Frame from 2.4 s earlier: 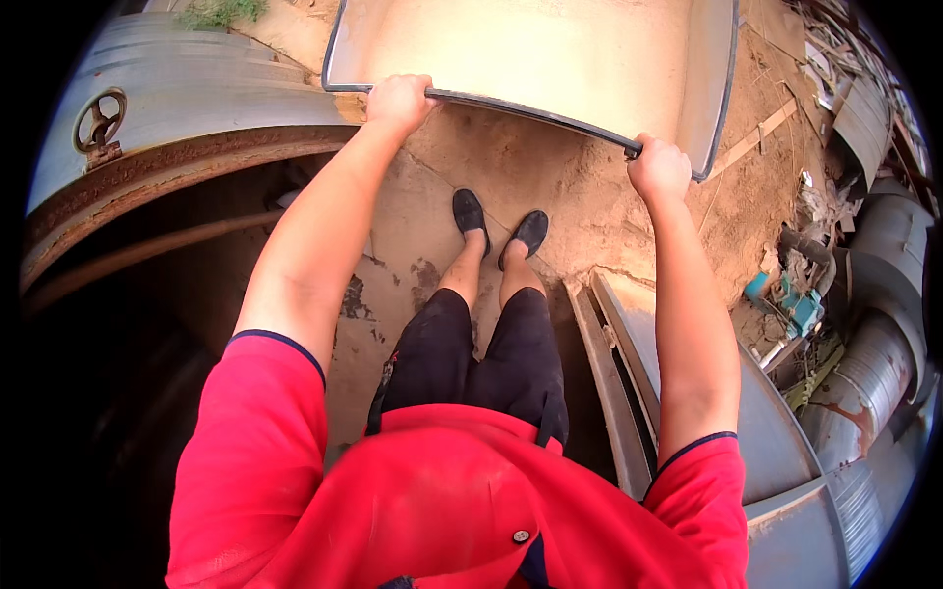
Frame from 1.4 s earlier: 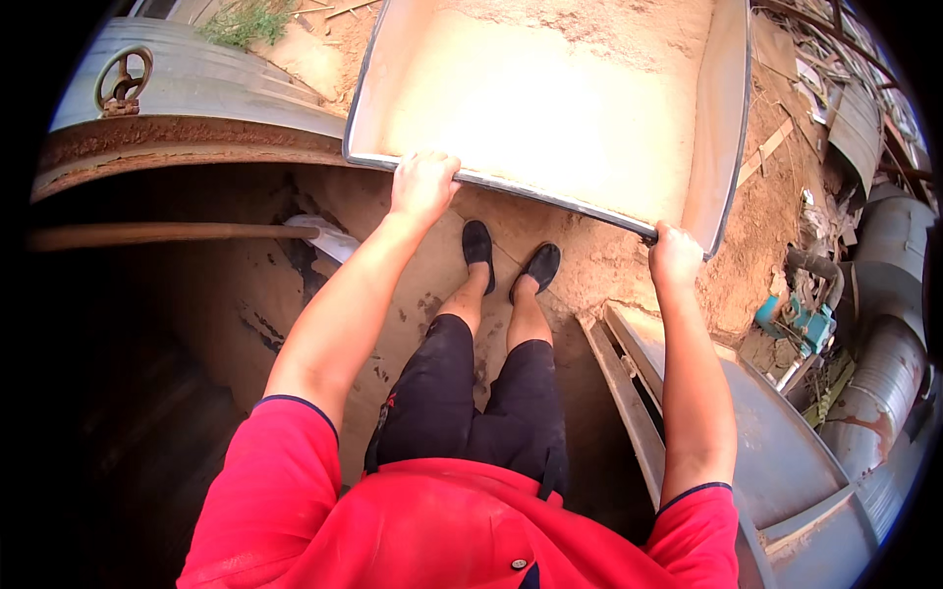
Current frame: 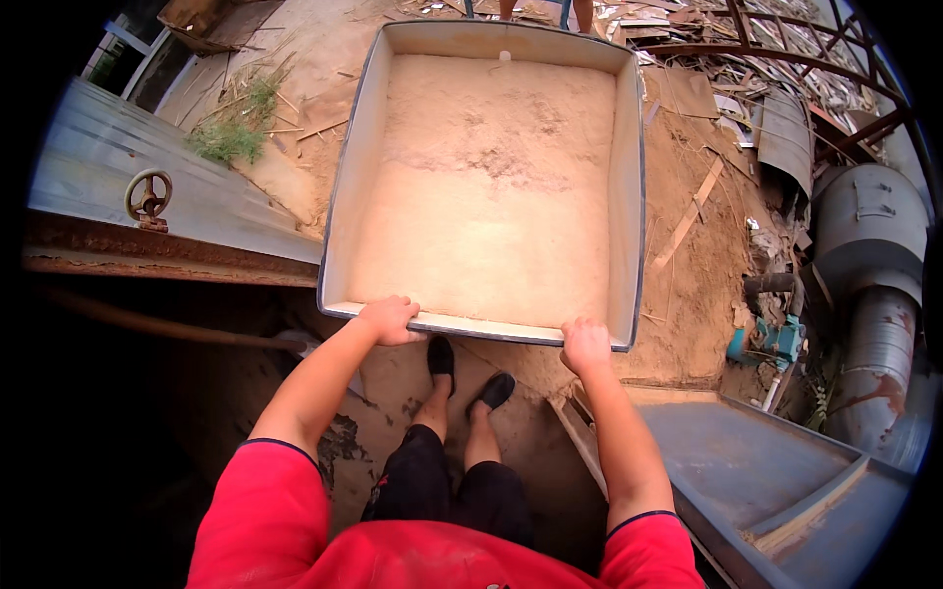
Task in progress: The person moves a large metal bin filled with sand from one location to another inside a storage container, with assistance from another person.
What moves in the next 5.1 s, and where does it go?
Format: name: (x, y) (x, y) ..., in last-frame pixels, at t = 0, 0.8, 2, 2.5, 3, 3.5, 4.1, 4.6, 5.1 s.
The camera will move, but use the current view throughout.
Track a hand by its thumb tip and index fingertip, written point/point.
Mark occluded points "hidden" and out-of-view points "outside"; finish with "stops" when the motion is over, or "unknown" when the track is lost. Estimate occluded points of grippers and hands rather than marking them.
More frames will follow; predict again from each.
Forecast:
large metal bin of sand: (489, 184) (489, 171) (487, 161) (481, 125) (477, 132) (474, 130) (475, 125) (459, 149) (461, 164)
left hand: (417, 336)/(412, 316) (421, 340)/(418, 319) (414, 343)/(415, 320) (409, 261)/(408, 251) (417, 263)/(415, 254) (414, 260)/(413, 252) (417, 262)/(413, 253) (412, 255)/(408, 247) (403, 260)/(401, 232)
right hand: (572, 341)/(573, 336) (571, 356)/(569, 340) (567, 360)/(566, 341) (566, 274)/(562, 269) (578, 283)/(571, 281) (577, 280)/(569, 278) (578, 281)/(571, 279) (575, 274)/(569, 273) (573, 269)/(569, 270)

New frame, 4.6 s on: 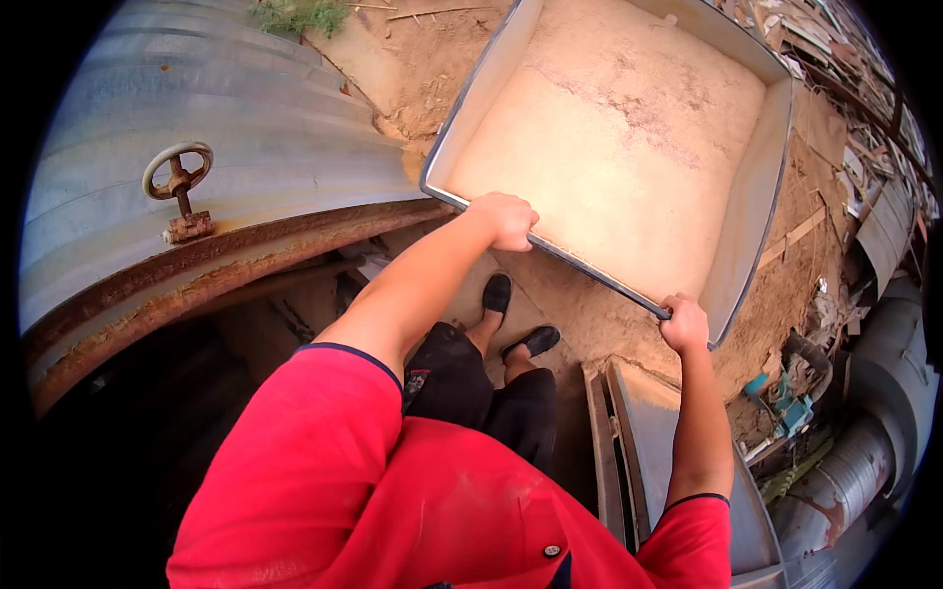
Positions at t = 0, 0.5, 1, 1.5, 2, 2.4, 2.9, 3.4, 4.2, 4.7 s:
large metal bin of sand: (619, 155) (618, 182) (632, 168) (627, 157) (615, 133) (624, 128) (630, 131) (625, 129) (608, 158) (642, 172)
left hand: (523, 244)/(520, 228) (517, 262)/(524, 234) (389, 384)/(384, 382) (430, 275)/(435, 278) (437, 178)/(454, 186) (449, 178)/(457, 186) (445, 183)/(450, 187) (446, 183)/(447, 186) (444, 180)/(448, 180) (450, 202)/(453, 200)
right hand: (671, 318)/(666, 311) (671, 312)/(667, 308) (660, 335)/(678, 311) (680, 359)/(680, 348) (693, 387)/(684, 376) (689, 341)/(678, 337) (687, 317)/(671, 315) (684, 313)/(673, 314) (687, 310)/(682, 312) (683, 326)/(681, 325)

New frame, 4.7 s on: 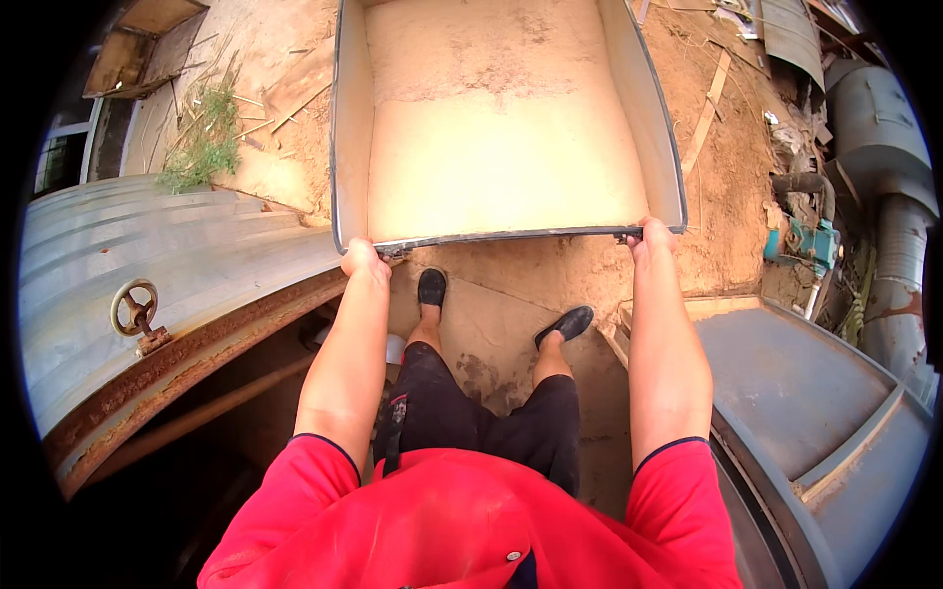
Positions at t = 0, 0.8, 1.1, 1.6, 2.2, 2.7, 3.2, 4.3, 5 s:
large metal bin of sand: (504, 110) (508, 122) (509, 143) (522, 175) (532, 162) (512, 146) (519, 190) (507, 166) (507, 166)
shovel with wooden handle: (243, 392) (243, 392) (243, 392) (243, 392) (243, 392) (243, 392) (243, 392) (208, 420) (162, 335)
left hand: (366, 240)/(368, 237) (371, 256)/(370, 255) (380, 309)/(375, 306) (380, 297)/(378, 294) (375, 275)/(378, 276) (372, 256)/(376, 259) (382, 274)/(389, 279) (217, 411)/(219, 410) (116, 332)/(120, 320)
right hand: (643, 218)/(642, 219) (641, 257)/(642, 256) (637, 296)/(640, 296) (639, 322)/(637, 322) (633, 320)/(634, 321) (628, 302)/(623, 303) (638, 309)/(629, 313) (663, 366)/(652, 375) (574, 391)/(565, 379)

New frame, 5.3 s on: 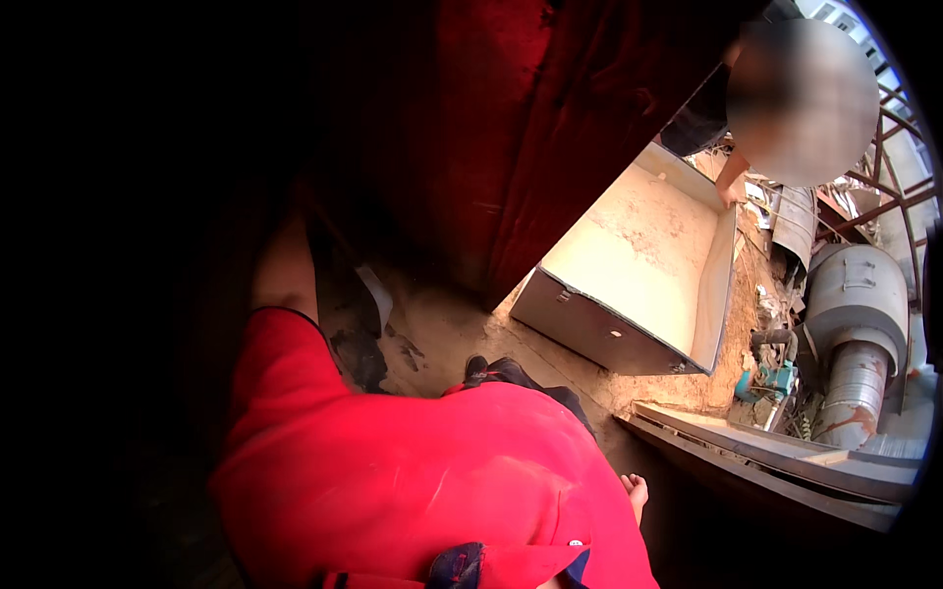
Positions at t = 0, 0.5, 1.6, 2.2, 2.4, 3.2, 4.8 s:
shovel with wooden handle: (327, 224) (364, 272) stops
left hand: (301, 187)/(303, 190) (476, 349)/(473, 356) (583, 304)/(574, 282) (467, 430)/(456, 434) (408, 433)/(406, 445) (450, 522)/(453, 524) (434, 545)/(435, 545)
right hand: (640, 477)/(633, 474) (648, 453)/(640, 450) (697, 371)/(709, 361) (613, 520)/(607, 521) (638, 467)/(632, 467) (622, 488)/(621, 486) (606, 561)/(605, 558)

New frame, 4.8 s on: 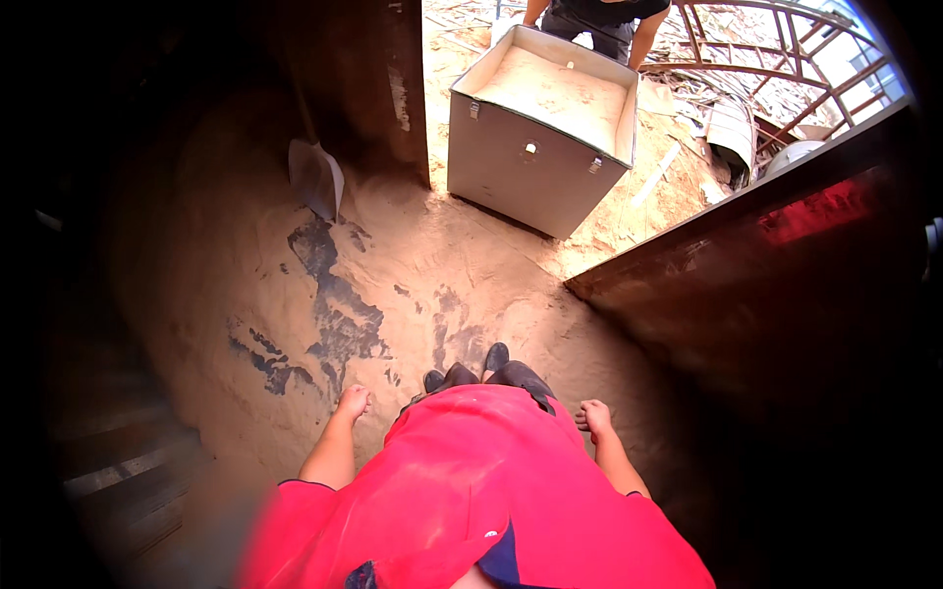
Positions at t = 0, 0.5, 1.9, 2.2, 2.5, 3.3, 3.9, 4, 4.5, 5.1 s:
left hand: (370, 389)/(372, 392) (403, 369)/(406, 372) (458, 143)/(450, 159) (483, 115)/(477, 130) (470, 117)/(465, 121) (465, 118)/(458, 125) (464, 127)/(461, 129) (460, 126)/(458, 128) (460, 135)/(457, 138) (458, 144)/(456, 145)
right hand: (583, 406)/(581, 405) (565, 381)/(563, 378) (622, 187)/(612, 200) (618, 185)/(611, 199) (624, 195)/(621, 201) (616, 202)/(617, 208) (606, 196)/(605, 200) (603, 192)/(602, 195) (603, 199)/(602, 203) (607, 203)/(608, 208)

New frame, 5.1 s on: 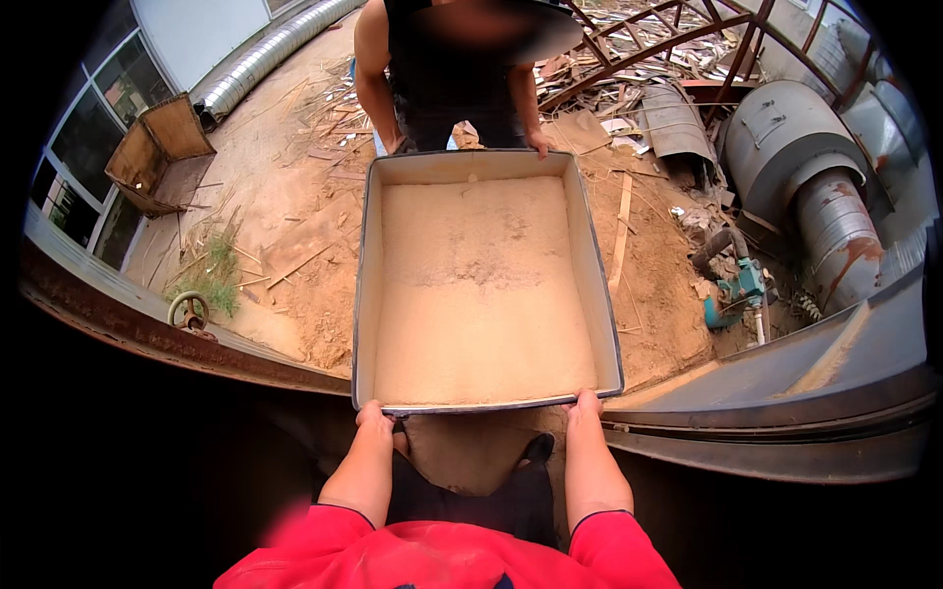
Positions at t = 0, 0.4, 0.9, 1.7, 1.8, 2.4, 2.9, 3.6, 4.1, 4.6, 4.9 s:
large metal bin of sand: (480, 280) (483, 313) (494, 325) (473, 328) (469, 324) (481, 322) (473, 326) (480, 333) (478, 320) (478, 303) (487, 293)
left hand: (379, 401)/(378, 401) (368, 426)/(366, 424) (364, 417)/(362, 415) (363, 370)/(362, 371) (361, 367)/(360, 368) (362, 365)/(371, 378) (371, 371)/(380, 380) (361, 381)/(382, 378) (344, 362)/(355, 369) (358, 371)/(357, 376) (362, 371)/(362, 375)
right hand: (577, 392)/(581, 391) (571, 446)/(572, 445) (572, 461)/(575, 459) (575, 416)/(572, 421) (573, 412)/(572, 419) (565, 410)/(564, 416) (575, 413)/(571, 418) (593, 427)/(572, 421) (608, 416)/(603, 420) (598, 420)/(598, 416) (598, 415)/(600, 413)

